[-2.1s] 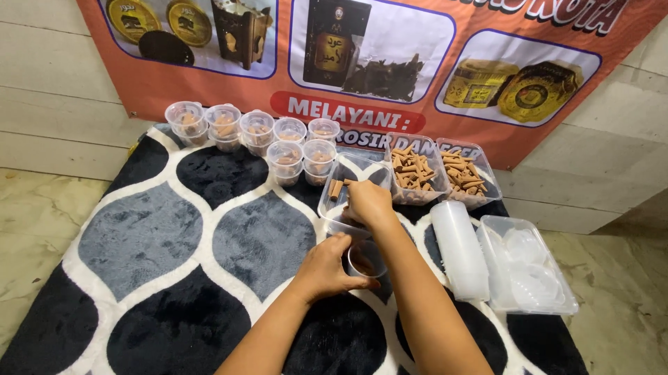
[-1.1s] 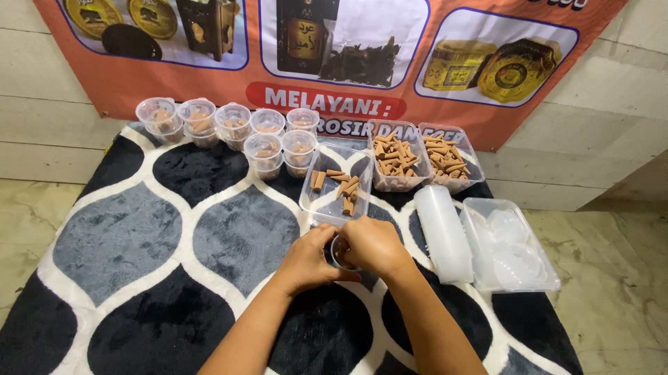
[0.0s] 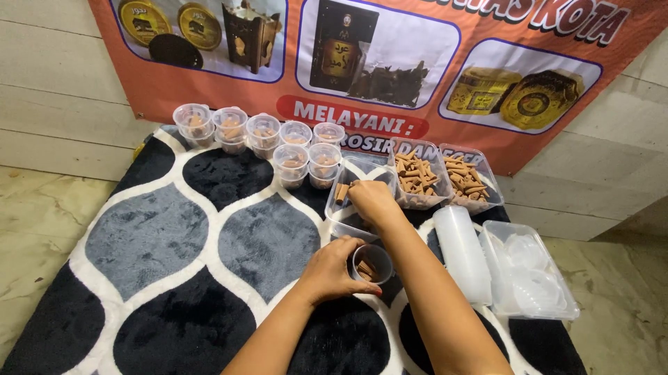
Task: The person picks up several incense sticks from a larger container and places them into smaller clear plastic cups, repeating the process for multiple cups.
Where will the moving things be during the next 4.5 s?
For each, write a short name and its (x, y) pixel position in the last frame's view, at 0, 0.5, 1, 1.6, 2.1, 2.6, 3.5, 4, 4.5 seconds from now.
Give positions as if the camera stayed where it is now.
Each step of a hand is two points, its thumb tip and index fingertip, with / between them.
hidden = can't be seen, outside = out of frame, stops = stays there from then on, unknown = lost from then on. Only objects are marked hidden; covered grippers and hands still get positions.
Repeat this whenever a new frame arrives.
round clear plastic lid: hidden hidden hidden hidden (511, 254) (435, 259) (381, 269) stops
brown incense cone: hidden (369, 195) (367, 262) hidden hidden hidden hidden hidden hidden
left hand: (380, 297)/(364, 250) (382, 299)/(369, 232) (374, 297)/(372, 250) (380, 298)/(368, 252) (381, 298)/(369, 252) (389, 300)/(380, 258) (389, 302)/(381, 257) (385, 301)/(380, 258) (385, 296)/(375, 256)
right hand: (360, 197)/(358, 202) (373, 201)/(371, 198) (378, 270)/(378, 270) (550, 271)/(533, 262) (506, 254)/(500, 251) (451, 276)/(445, 271) (406, 291)/(396, 288) (408, 289)/(393, 290) (386, 293)/(381, 286)

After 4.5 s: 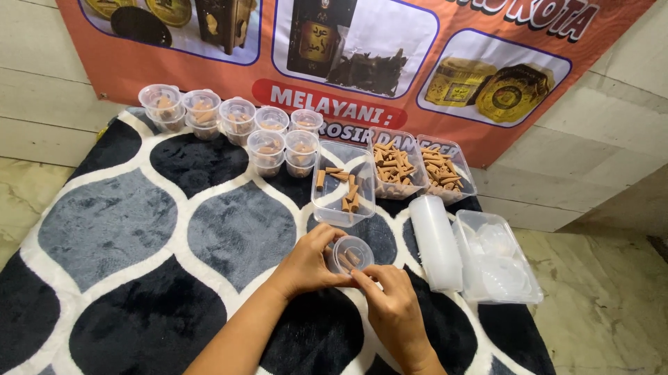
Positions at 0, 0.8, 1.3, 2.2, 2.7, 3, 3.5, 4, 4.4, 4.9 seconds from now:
small clear plastic cup: (350, 258) (345, 251) (343, 251) (341, 249) (347, 254) (345, 254) (340, 250) (334, 255) (336, 250) (339, 242)
round clear plastic lid: (353, 254) (348, 246) (347, 246) (343, 245) (351, 251) (348, 251) (342, 246) (341, 244) (341, 243) (348, 238)
left hand: (358, 282)/(350, 243) (338, 257)/(341, 237) (342, 265)/(340, 241) (343, 265)/(336, 240) (357, 278)/(341, 246) (350, 273)/(338, 245) (351, 272)/(337, 245) (346, 261)/(335, 249) (353, 273)/(338, 223) (350, 252)/(338, 234)
right hand: (359, 278)/(354, 272) (334, 264)/(334, 262) (334, 269)/(330, 259) (320, 264)/(331, 238) (341, 273)/(343, 239) (334, 262)/(344, 239) (324, 257)/(331, 225) (325, 247)/(345, 237) (345, 242)/(342, 231) (374, 240)/(347, 233)

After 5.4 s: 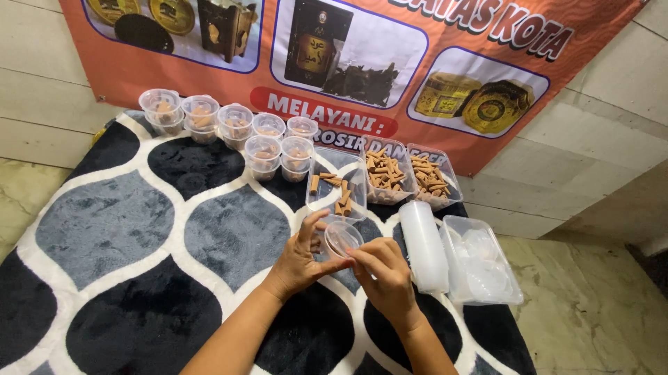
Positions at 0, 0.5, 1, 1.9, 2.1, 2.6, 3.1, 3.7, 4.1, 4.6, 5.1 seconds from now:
small clear plastic cup: (332, 242) (328, 243) (336, 240) (318, 239) (316, 238) (320, 239) (318, 239) (331, 236) (316, 237) (317, 241) (326, 244)
round clear plastic lid: (343, 239) (337, 238) (339, 236) (319, 236) (317, 235) (321, 236) (319, 236) (332, 233) (317, 234) (319, 237) (330, 234)
left hand: (348, 264)/(331, 213) (340, 257)/(329, 224) (329, 263)/(339, 220) (305, 221)/(317, 217) (302, 219)/(313, 214) (308, 217)/(318, 217) (309, 218)/(321, 225) (320, 226)/(324, 213) (295, 224)/(311, 218) (302, 222)/(313, 221) (319, 231)/(330, 228)
right hand: (354, 259)/(349, 250) (329, 257)/(329, 250) (328, 258)/(328, 250) (335, 234)/(333, 218) (330, 232)/(321, 218) (334, 234)/(333, 228) (329, 240)/(332, 229) (342, 235)/(349, 223) (325, 247)/(332, 225) (321, 252)/(329, 241) (341, 239)/(337, 234)

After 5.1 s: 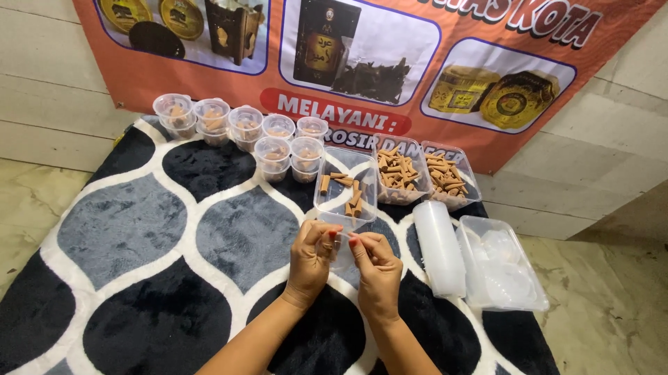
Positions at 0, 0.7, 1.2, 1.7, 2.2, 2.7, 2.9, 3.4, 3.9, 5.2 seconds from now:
small clear plastic cup: (336, 246) (321, 259) (325, 262) (347, 246) (347, 249) (358, 239) (357, 239) (349, 244) (333, 235) (238, 159)
round clear plastic lid: (340, 235) (323, 247) (325, 248) (348, 231) (348, 235) (358, 224) (357, 226) (349, 232) (334, 226) (237, 153)
left hand: (329, 232)/(341, 229) (320, 232)/(325, 235) (317, 232)/(339, 257) (351, 270)/(349, 219) (352, 266)/(348, 224) (356, 260)/(341, 223) (356, 261)/(340, 224) (349, 261)/(349, 225) (343, 255)/(325, 202) (250, 170)/(215, 137)
right hand: (352, 240)/(348, 235) (324, 276)/(328, 249) (324, 282)/(336, 243) (352, 262)/(361, 229) (352, 265)/(361, 232) (379, 256)/(381, 225) (377, 256)/(378, 226) (361, 260)/(367, 228) (334, 261)/(345, 242) (312, 268)/(324, 245)

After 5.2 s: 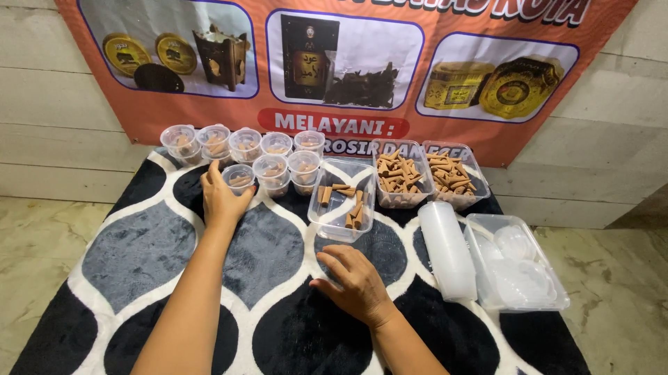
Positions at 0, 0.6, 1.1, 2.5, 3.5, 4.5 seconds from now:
small clear plastic cup: hidden hidden hidden (284, 212) (307, 230) (305, 222)
brown incense cone: hidden hidden hidden hidden (341, 209) (301, 228)
left hand: (253, 189)/(217, 161) (269, 219)/(223, 208) (272, 216)/(232, 203) (289, 212)/(276, 225) (320, 245)/(292, 200) (320, 236)/(284, 194)
right hand: (310, 281)/(320, 257) (434, 293)/(463, 296) (439, 300)/(462, 282) (330, 208)/(326, 200) (347, 214)/(348, 212) (347, 206)/(342, 204)

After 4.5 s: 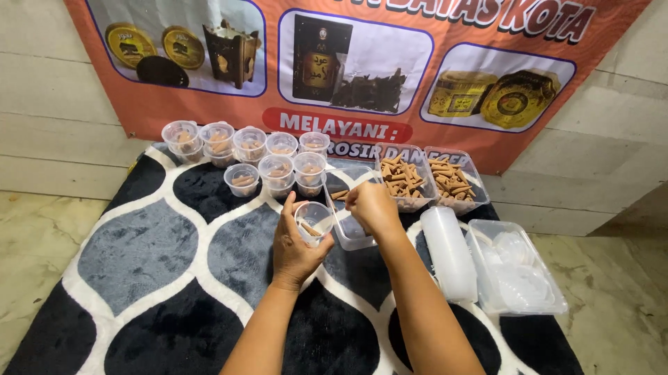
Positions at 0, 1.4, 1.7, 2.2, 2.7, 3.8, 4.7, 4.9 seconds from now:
right hand: (351, 207)/(346, 205) (316, 227)/(317, 221) (314, 218)/(319, 226) (371, 213)/(368, 216) (363, 216)/(362, 218) (310, 232)/(310, 231) (356, 216)/(359, 211) (358, 214)/(357, 212)

